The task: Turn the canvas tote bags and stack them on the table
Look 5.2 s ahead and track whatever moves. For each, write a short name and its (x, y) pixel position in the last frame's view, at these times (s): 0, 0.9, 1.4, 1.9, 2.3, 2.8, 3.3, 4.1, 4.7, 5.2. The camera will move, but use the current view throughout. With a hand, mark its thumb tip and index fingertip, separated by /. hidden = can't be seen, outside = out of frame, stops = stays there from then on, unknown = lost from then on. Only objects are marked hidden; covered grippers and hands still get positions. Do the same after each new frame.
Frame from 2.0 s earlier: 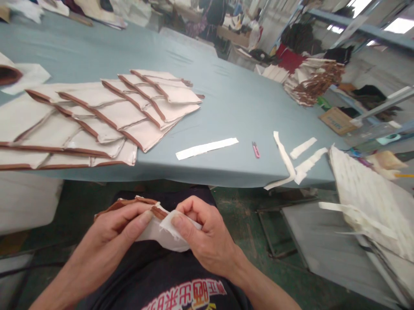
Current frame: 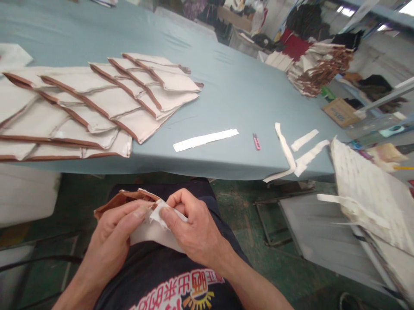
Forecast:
cream canvas tote bag with brown lining: (146, 220) (147, 219) (146, 222) (144, 216) (150, 216) (162, 232) (169, 240) (173, 239) (174, 244) (173, 239)
left hand: (148, 206)/(161, 210) (160, 207)/(163, 212) (158, 211)/(161, 218) (153, 208)/(156, 216) (150, 199)/(151, 207) (158, 202)/(160, 218) (164, 216)/(167, 228) (152, 218)/(173, 215) (152, 215)/(166, 212) (163, 221)/(140, 243)
right hand: (158, 210)/(167, 214) (158, 206)/(167, 210) (159, 201)/(169, 211) (156, 196)/(163, 212) (162, 202)/(164, 198) (189, 204)/(195, 187) (152, 231)/(191, 210) (169, 220)/(179, 217) (176, 229)/(182, 228) (182, 233)/(186, 231)

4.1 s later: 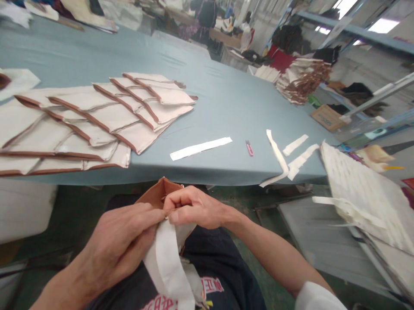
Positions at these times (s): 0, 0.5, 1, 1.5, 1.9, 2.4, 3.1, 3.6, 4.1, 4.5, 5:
left hand: (150, 224)/(170, 221) (151, 221)/(164, 218) (161, 226)/(138, 248) (158, 217)/(142, 245) (159, 225)/(140, 252) (163, 221)/(143, 246) (148, 226)/(125, 255) unknown
right hand: (165, 224)/(175, 222) (172, 233)/(178, 232) (178, 238)/(182, 235) (174, 237)/(173, 235) (172, 235)/(175, 236) (164, 231)/(189, 231) (166, 232)/(174, 238) (167, 246)/(176, 247) (163, 253)/(182, 252) (174, 265)/(185, 254) (193, 245)/(199, 238)

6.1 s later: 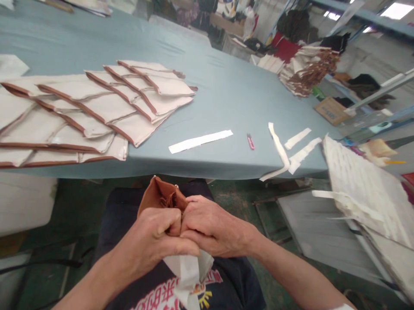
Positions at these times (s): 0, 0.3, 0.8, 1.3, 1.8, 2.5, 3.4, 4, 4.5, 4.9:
cream canvas tote bag with brown lining: (177, 234) (178, 227) (178, 218) (178, 215) (180, 215) (181, 217) (181, 219) (181, 218) (175, 217) (174, 222)
left hand: (199, 235)/(161, 240) (188, 218)/(163, 229) (177, 219)/(163, 229) (177, 214)/(157, 229) (179, 215)/(161, 229) (180, 214)/(163, 229) (182, 214)/(165, 228) (182, 214)/(164, 229) (171, 230)/(157, 241) (168, 236)/(150, 248)
right hand: (175, 236)/(185, 245) (182, 222)/(187, 227) (186, 205)/(190, 212) (192, 200)/(196, 209) (196, 199)/(200, 208) (195, 201)/(199, 211) (195, 202)/(199, 210) (195, 202)/(200, 212) (191, 212)/(199, 223) (192, 217)/(199, 226)

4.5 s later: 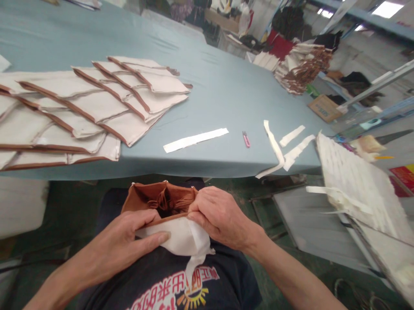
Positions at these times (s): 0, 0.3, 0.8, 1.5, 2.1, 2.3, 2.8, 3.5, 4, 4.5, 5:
cream canvas tote bag with brown lining: (170, 218) (169, 223) (184, 214) (187, 219) (186, 218) (185, 219) (186, 219) (185, 222) (184, 223) stops
left hand: (166, 231)/(152, 242) (163, 237)/(145, 249) (167, 229)/(160, 239) (171, 238)/(162, 253) (190, 228)/(170, 242) (187, 224)/(174, 232) (184, 224)/(181, 211) (186, 218)/(188, 231) (185, 216)/(178, 237) (188, 216)/(177, 235) (188, 216)/(174, 237)
right hand: (186, 212)/(194, 223) (186, 218)/(194, 227) (215, 187)/(219, 199) (217, 192)/(218, 203) (200, 205)/(206, 216) (200, 202)/(204, 214) (196, 207)/(200, 217) (189, 209)/(194, 217) (185, 207)/(189, 217) (182, 208)/(187, 215) (181, 208)/(187, 214)

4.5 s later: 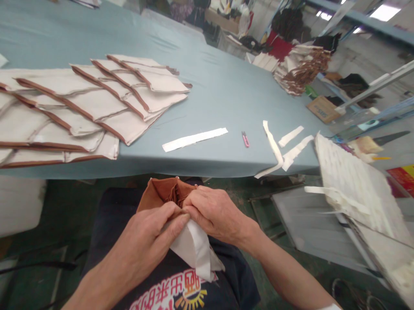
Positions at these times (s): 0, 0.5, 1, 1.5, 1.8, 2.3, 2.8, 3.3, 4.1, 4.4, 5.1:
cream canvas tote bag with brown lining: (180, 223) (180, 224) (180, 224) (180, 224) (179, 224) (179, 224) (179, 225) (179, 225) (173, 220) (174, 223) (162, 230)
right hand: (181, 207)/(185, 214) (180, 207)/(185, 213) (178, 209)/(187, 212) (176, 209)/(185, 212) (175, 209)/(185, 211) (176, 209)/(186, 211) (176, 209)/(186, 212) (176, 209)/(187, 213) (173, 211)/(181, 210) (170, 214)/(178, 213) (173, 220)/(184, 206)

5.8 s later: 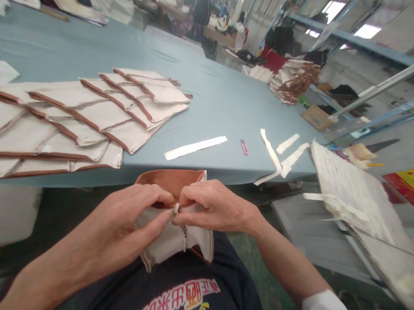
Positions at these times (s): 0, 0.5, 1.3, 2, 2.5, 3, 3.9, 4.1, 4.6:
cream canvas tote bag with brown lining: (175, 220) (173, 225) (169, 242) (171, 249) (172, 250) (170, 252) (163, 251) (164, 251) (168, 250)
left hand: (168, 210)/(170, 214) (168, 203)/(168, 218) (167, 205)/(161, 225) (177, 218)/(160, 233) (174, 216)/(164, 233) (168, 218)/(168, 230) (168, 219)/(153, 237) (169, 220)/(154, 238) (173, 220)/(157, 240)
right hand: (170, 225)/(184, 214) (158, 230)/(190, 211) (161, 222)/(178, 214) (169, 225)/(181, 220) (172, 224)/(182, 221) (171, 223)/(181, 221) (163, 227)/(173, 223) (162, 228)/(175, 224) (170, 228)/(180, 223)

